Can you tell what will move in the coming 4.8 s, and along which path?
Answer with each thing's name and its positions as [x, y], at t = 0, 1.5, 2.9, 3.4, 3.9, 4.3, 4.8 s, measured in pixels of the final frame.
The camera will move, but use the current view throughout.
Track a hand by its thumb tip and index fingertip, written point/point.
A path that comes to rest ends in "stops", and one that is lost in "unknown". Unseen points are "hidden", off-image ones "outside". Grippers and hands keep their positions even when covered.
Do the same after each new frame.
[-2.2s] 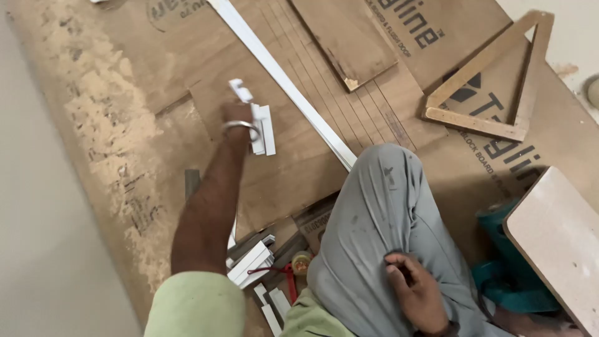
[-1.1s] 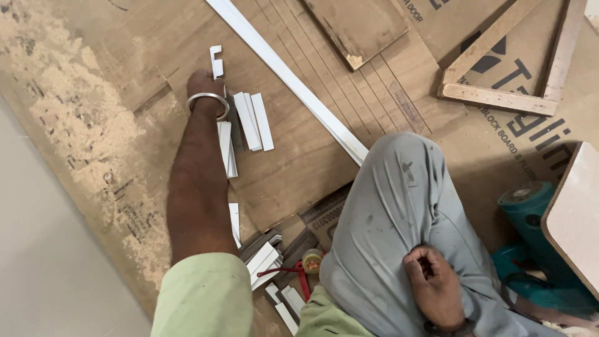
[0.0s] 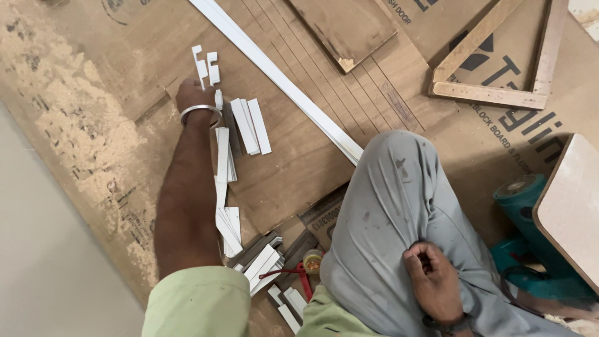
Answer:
stack of white laminate strips: [200, 67] [215, 101] hidden hidden [386, 261] outside outside
left hand: [212, 88]/[202, 86] [216, 111]/[220, 102] [202, 164]/[187, 167] [207, 139]/[205, 150] [393, 282]/[394, 268] outside outside
right hand: [410, 253]/[410, 254] [412, 251]/[411, 251] [410, 273]/[409, 273] [439, 290]/[440, 288] [501, 333]/[509, 321] outside outside/[495, 333]

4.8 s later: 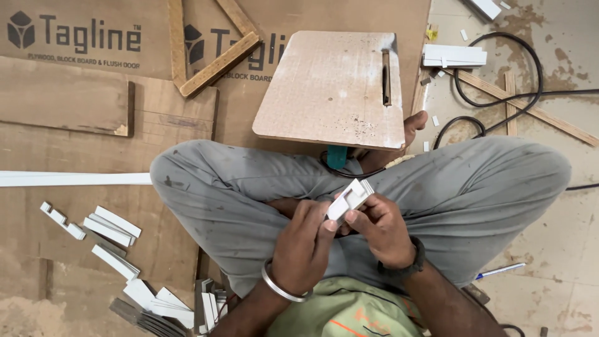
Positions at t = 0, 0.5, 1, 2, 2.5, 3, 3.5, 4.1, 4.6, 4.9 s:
stack of white laminate strips: [347, 201] [345, 209] [336, 218] [329, 277] [333, 289] [353, 247] [354, 208] [348, 200] [355, 204] [352, 204]
left hand: [330, 221]/[333, 204] [332, 230]/[328, 208] [327, 241]/[324, 221] [332, 291]/[336, 286] [333, 305]/[336, 302] [343, 277]/[338, 264] [333, 228]/[332, 201] [287, 206]/[304, 186] [300, 214]/[309, 199] [305, 212]/[315, 201]
right hand: [349, 212]/[340, 201] [345, 221]/[335, 203] [352, 222]/[357, 185] [330, 265]/[326, 239] [335, 282]/[330, 252] [365, 243]/[358, 218] [388, 201]/[378, 191] [398, 195]/[390, 185] [401, 194]/[395, 183] [400, 192]/[394, 182]

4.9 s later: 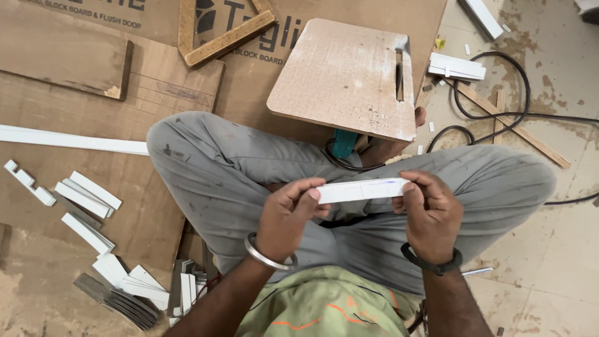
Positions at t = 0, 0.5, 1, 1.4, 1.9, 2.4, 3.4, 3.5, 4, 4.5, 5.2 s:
stack of white laminate strips: [362, 191] [365, 194] [417, 154] [425, 36] [394, 46] [394, 49] [391, 55] stops
left hand: [316, 193]/[326, 184] [343, 210]/[342, 181] [385, 152]/[390, 148] [401, 34]/[408, 26] [375, 39]/[375, 37] [377, 42]/[379, 39] [373, 46]/[375, 47] stops
right hand: [410, 185]/[405, 174] [413, 184]/[406, 175] [459, 150]/[456, 135] [457, 37]/[454, 32] [421, 45]/[418, 43] [421, 49]/[418, 47] [417, 55]/[416, 50] stops

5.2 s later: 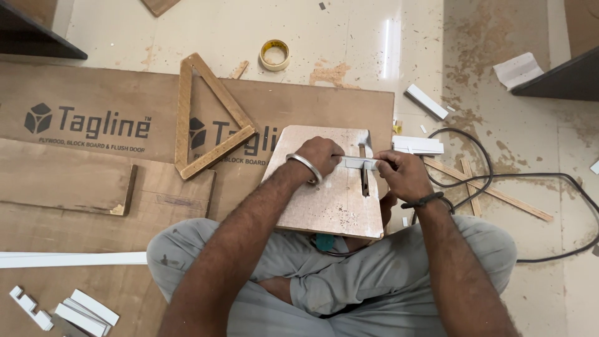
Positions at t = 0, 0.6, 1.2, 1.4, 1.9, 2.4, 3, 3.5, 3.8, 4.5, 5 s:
right hand: [379, 164]/[377, 159] [379, 155]/[378, 150] stops

